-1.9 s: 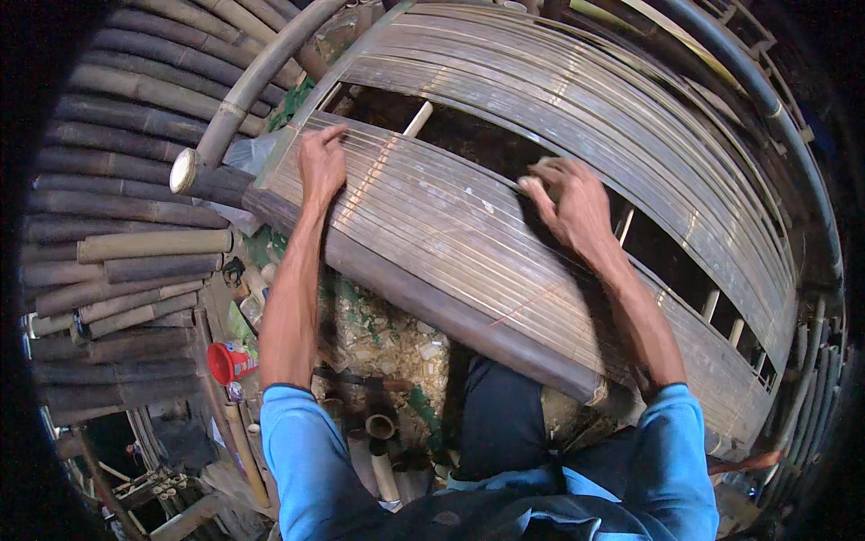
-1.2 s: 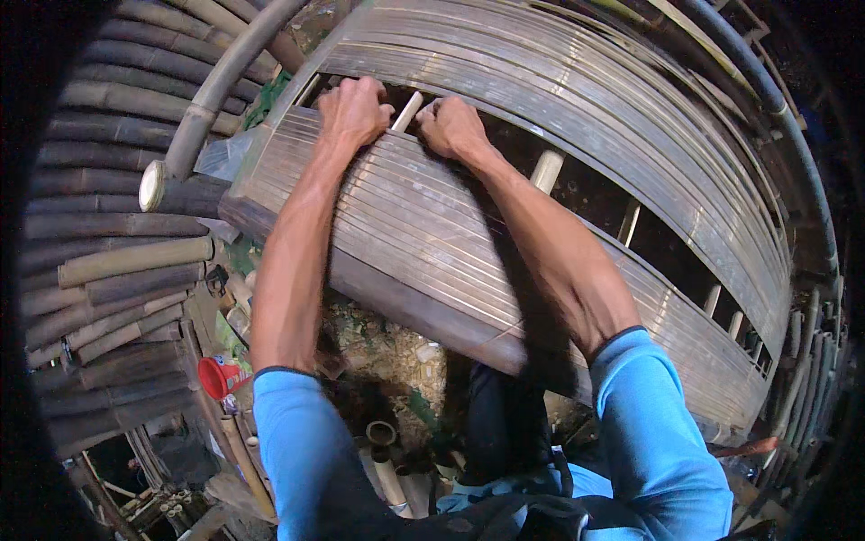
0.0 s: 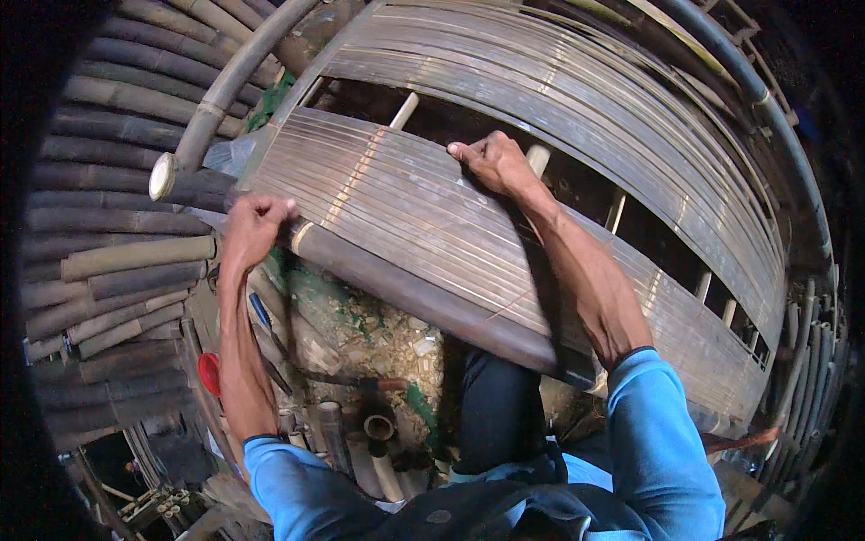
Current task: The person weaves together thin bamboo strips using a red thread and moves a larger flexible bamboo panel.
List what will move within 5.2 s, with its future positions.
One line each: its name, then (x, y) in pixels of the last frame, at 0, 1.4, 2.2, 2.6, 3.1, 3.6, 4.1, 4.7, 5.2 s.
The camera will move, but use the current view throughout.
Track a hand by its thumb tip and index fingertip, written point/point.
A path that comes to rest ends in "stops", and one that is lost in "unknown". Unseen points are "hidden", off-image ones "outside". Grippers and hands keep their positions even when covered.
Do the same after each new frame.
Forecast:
thin bamboo strip: (520, 183) (600, 225) (587, 225) stops
thin red thread: (514, 300) (514, 300) (563, 226) (599, 212) (564, 218) (579, 285) (503, 273) (538, 254) (538, 254)
thin red thread: hidden hidden hidden hidden hidden hidden (647, 376) (669, 324) (663, 263)
left hand: (290, 204)/(285, 206) (499, 314)/(485, 315) (583, 205)/(583, 199) (611, 206)/(608, 156) (553, 241)/(554, 225) (519, 317)/(503, 357) (414, 329)/(393, 329) (655, 329)/(644, 337) (652, 256)/(643, 245)
right hand: (453, 154)/(476, 174) (651, 257)/(652, 270) (593, 216)/(588, 209) (635, 220)/(626, 216) (637, 234)/(633, 234) (632, 244)/(631, 262) (672, 353)/(671, 337) (704, 334)/(699, 327) (702, 285)/(699, 288)

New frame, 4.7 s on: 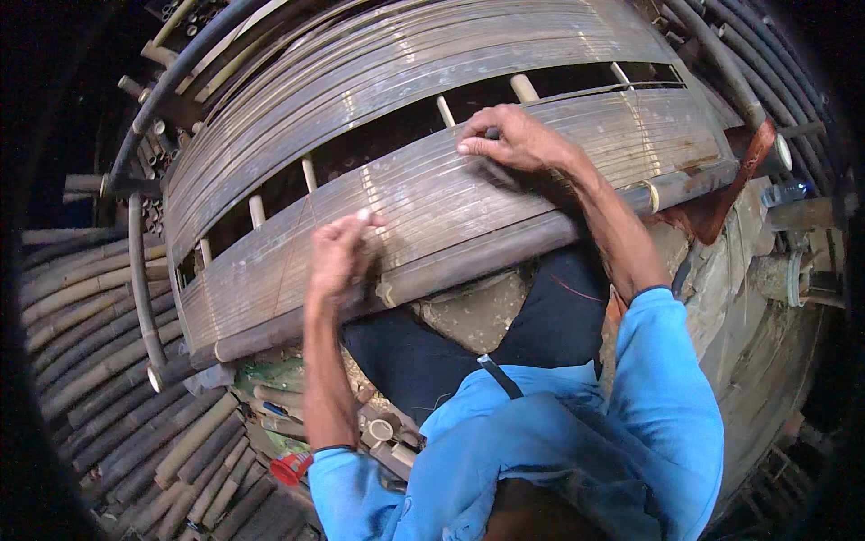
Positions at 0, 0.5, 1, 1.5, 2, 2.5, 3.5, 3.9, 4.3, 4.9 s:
thin red thread: (419, 183) (416, 134) (440, 126) (443, 135) (416, 158) (393, 213) (440, 174) stops
thin red thread: hidden hidden hidden hidden hidden hidden (628, 178) (607, 151) (587, 69) (535, 95)
left hand: (367, 217)/(379, 227) (385, 148)/(375, 149) (433, 131)/(435, 131) (436, 135)/(432, 137) (350, 209)/(381, 239) (311, 245)/(340, 290) (553, 253)/(538, 230) (588, 115)/(591, 131) (413, 3)/(439, 28) (583, 81)/(578, 74)
right hand: (456, 148)/(461, 144) (454, 106)/(467, 109) (452, 116)/(456, 117) (447, 111)/(447, 112) (454, 109)/(453, 100) (408, 183)/(412, 164) (634, 175)/(648, 170) (615, 177)/(608, 176) (628, 76)/(636, 92) (614, 91)/(603, 89)

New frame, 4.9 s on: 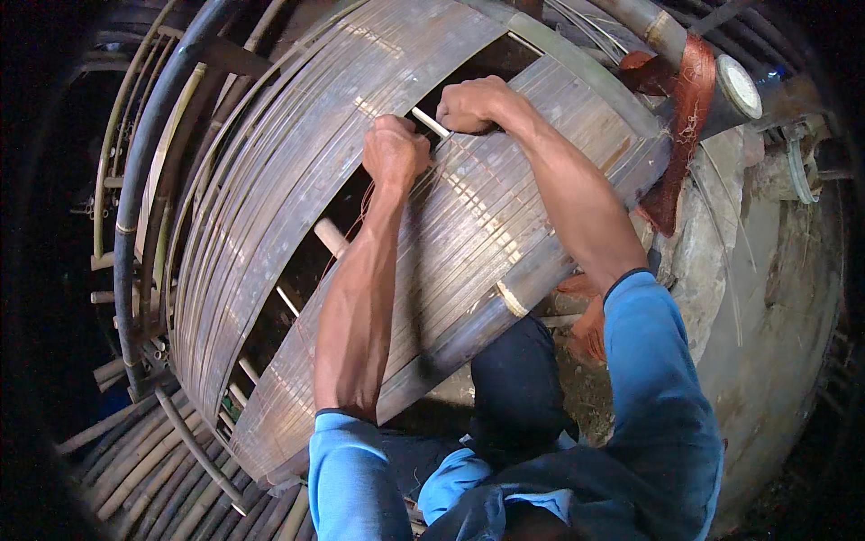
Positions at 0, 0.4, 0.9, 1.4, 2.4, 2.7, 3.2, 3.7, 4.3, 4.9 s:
thin red thread: (368, 200) (435, 124) (448, 114) (498, 198) (548, 223) (612, 248) hidden hidden hidden hidden
left hand: (412, 139)/(407, 131) (416, 135)/(410, 134) (453, 119)/(412, 84) (578, 257)/(596, 209) (408, 262)/(371, 231) (437, 391)/(406, 353) (388, 484)/(367, 464) outside outside (373, 539)/(382, 537)
right hand: (458, 121)/(450, 120) (439, 101)/(448, 104) (448, 91)/(450, 108) (455, 159)/(486, 152) (641, 220)/(609, 214) (670, 313)/(659, 330) (630, 469)/(648, 436) (641, 511)/(647, 493) (651, 515)/(662, 494) (568, 532)/(585, 510)

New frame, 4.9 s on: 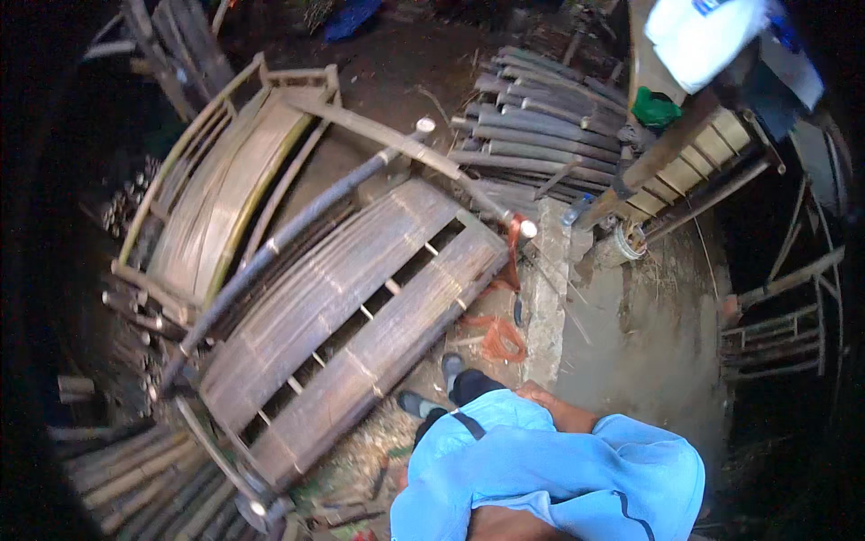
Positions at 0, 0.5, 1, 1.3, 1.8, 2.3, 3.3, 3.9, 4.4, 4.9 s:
left hand: (406, 453)/(407, 461) (371, 439)/(372, 447) (398, 450)/(396, 458) (401, 446)/(405, 461) (391, 433)/(395, 440) (332, 384)/(337, 394) (295, 386)/(292, 391) (295, 199)/(290, 201) (358, 176)/(354, 180) (404, 215)/(401, 212)
right hand: (508, 394)/(512, 392) (481, 400)/(485, 401) (502, 393)/(511, 395) (495, 373)/(503, 383) (518, 314)/(524, 326) (347, 234)/(339, 214) (323, 210)/(311, 197) (362, 238)/(361, 236) (514, 264)/(528, 261) (516, 222)/(513, 227)

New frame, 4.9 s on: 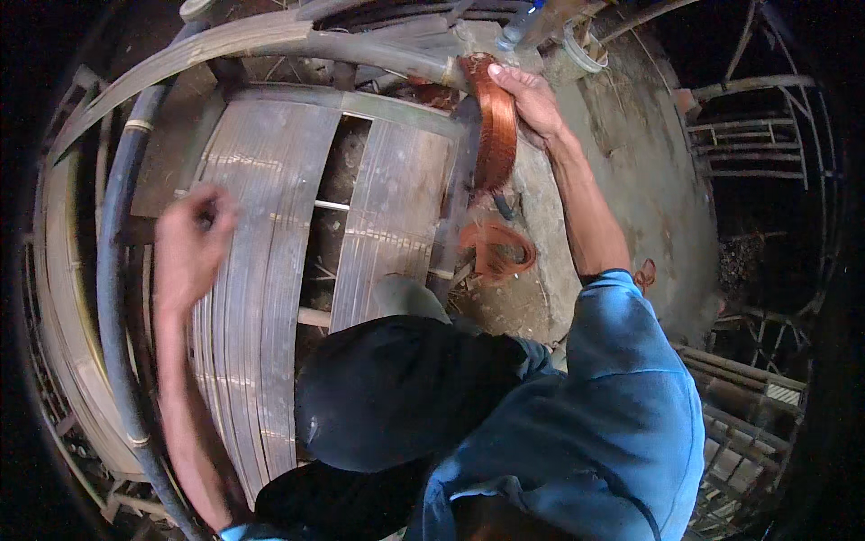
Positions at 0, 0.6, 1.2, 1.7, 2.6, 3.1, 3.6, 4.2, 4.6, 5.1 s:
orange mesh bundle of thread: (495, 128) (438, 139) (420, 145) (450, 150) (484, 164) (477, 167) (481, 166) (457, 159) (437, 157) (427, 160)
left hand: (234, 208)/(226, 200) (417, 173)/(416, 159) (401, 171)/(397, 159) (418, 181)/(430, 168) (446, 212)/(440, 206) (438, 204)/(439, 206) (438, 203)/(440, 209) (456, 213)/(451, 206) (443, 212)/(433, 196) (439, 212)/(426, 198)
right hand: (489, 73)/(481, 84) (467, 131)/(455, 135) (449, 168)/(442, 170) (470, 182)/(462, 177) (525, 173)/(514, 165) (484, 201)/(476, 191) (487, 205)/(479, 194) (469, 214)/(464, 203) (485, 198)/(481, 199) (489, 194)/(481, 193)

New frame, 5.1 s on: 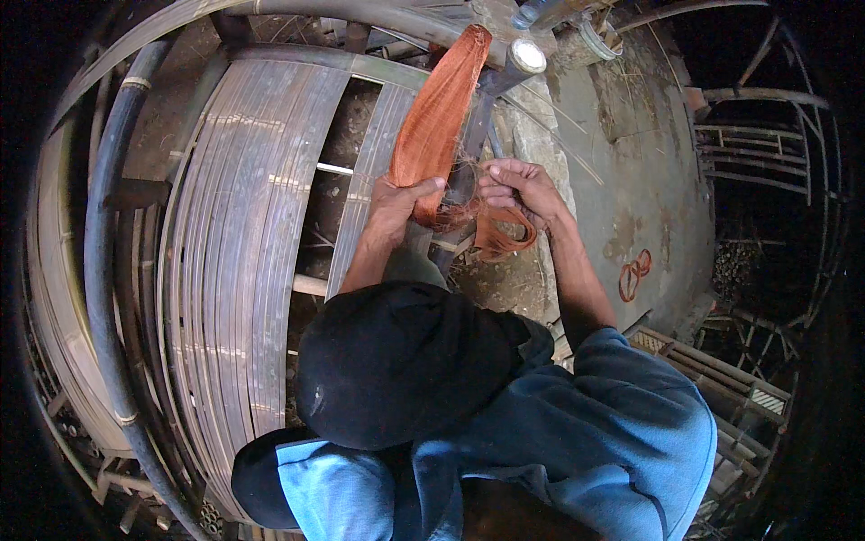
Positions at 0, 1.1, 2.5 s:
thin red thread: (466, 165) (459, 178) (317, 72)
left hand: (443, 183)/(430, 168) (434, 175)/(420, 164) outside
right hand: (495, 169)/(486, 166) (485, 180)/(479, 185) (446, 181)/(449, 184)

